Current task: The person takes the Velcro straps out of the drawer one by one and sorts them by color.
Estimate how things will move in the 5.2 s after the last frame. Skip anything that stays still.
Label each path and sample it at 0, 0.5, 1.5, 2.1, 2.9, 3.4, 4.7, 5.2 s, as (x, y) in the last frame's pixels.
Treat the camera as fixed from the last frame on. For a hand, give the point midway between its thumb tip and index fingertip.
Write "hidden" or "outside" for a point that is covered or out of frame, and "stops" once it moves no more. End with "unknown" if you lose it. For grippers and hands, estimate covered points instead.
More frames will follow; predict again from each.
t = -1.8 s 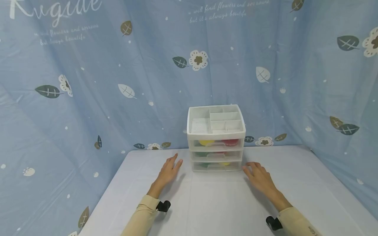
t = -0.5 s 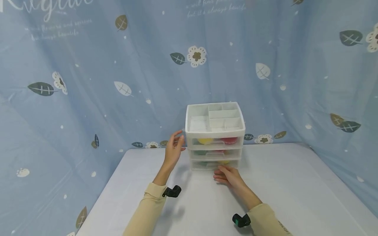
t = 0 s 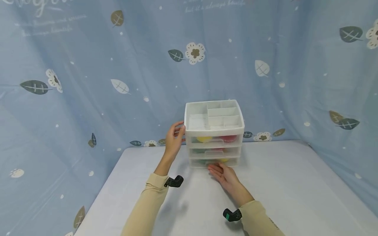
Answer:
clear plastic drawer: (215, 162) (215, 162) (215, 165) (216, 173) (216, 177) stops
yellow Velcro strap roll: (223, 160) (223, 160) (223, 160) (223, 160) (223, 160) (223, 160) (217, 173) (219, 172)
right hand: (216, 164) (217, 163) (217, 169) (219, 183) (219, 189) (218, 190) (217, 175) (217, 177)

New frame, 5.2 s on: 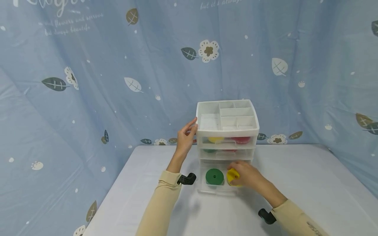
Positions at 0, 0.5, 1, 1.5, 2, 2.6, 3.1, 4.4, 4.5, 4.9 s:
yellow Velcro strap roll: (234, 176) (233, 176) (233, 177) (233, 176) (233, 176) (238, 173) (253, 169) (269, 167) (268, 164) (264, 160)
right hand: (229, 179) (228, 181) (228, 181) (228, 181) (229, 181) (234, 176) (247, 172) (266, 167) (265, 166) (262, 161)

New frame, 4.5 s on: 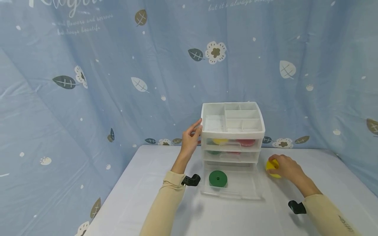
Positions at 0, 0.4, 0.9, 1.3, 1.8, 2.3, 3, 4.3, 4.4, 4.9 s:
yellow Velcro strap roll: (273, 168) (270, 163) (269, 161) (269, 162) (269, 162) (268, 161) (271, 162) stops
right hand: (270, 169) (267, 164) (266, 162) (266, 162) (266, 162) (266, 164) (264, 172) (230, 178) (227, 178) (214, 181)

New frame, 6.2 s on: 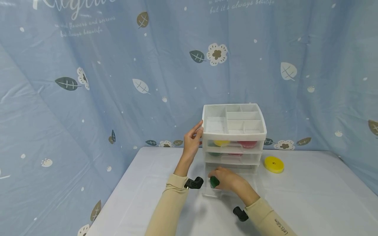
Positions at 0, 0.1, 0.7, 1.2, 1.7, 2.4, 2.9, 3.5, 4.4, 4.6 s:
green Velcro strap roll: (215, 182) (215, 182) (217, 181) (224, 177) (242, 174) (270, 174) (286, 175) (292, 168) stops
right hand: (212, 186) (212, 186) (213, 186) (219, 182) (236, 180) (263, 177) (281, 176) (289, 170) (287, 167) (288, 167)

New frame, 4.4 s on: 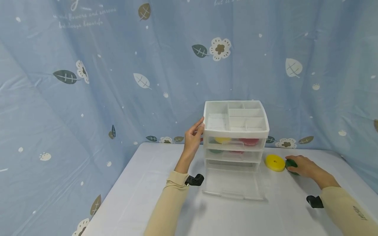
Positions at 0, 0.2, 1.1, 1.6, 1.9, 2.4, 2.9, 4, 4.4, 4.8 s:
green Velcro strap roll: (292, 165) (292, 165) (291, 165) (294, 172) (288, 178) (281, 180) stops
right hand: (289, 166) (289, 166) (289, 166) (289, 171) (281, 178) (275, 181) (271, 176) (234, 159) (232, 156) (232, 155)

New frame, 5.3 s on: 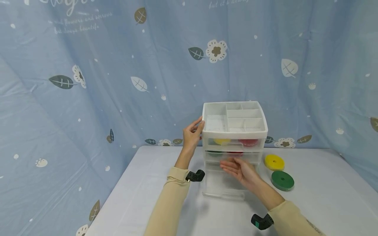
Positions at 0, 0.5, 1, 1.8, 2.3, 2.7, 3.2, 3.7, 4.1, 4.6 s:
clear plastic drawer: (233, 184) (233, 184) (233, 184) (233, 184) (234, 183) (234, 179) (233, 175) stops
right hand: (230, 159) (230, 168) (230, 172) (226, 186) (223, 190) (220, 186) (226, 182) (221, 186) (221, 189) (228, 166)

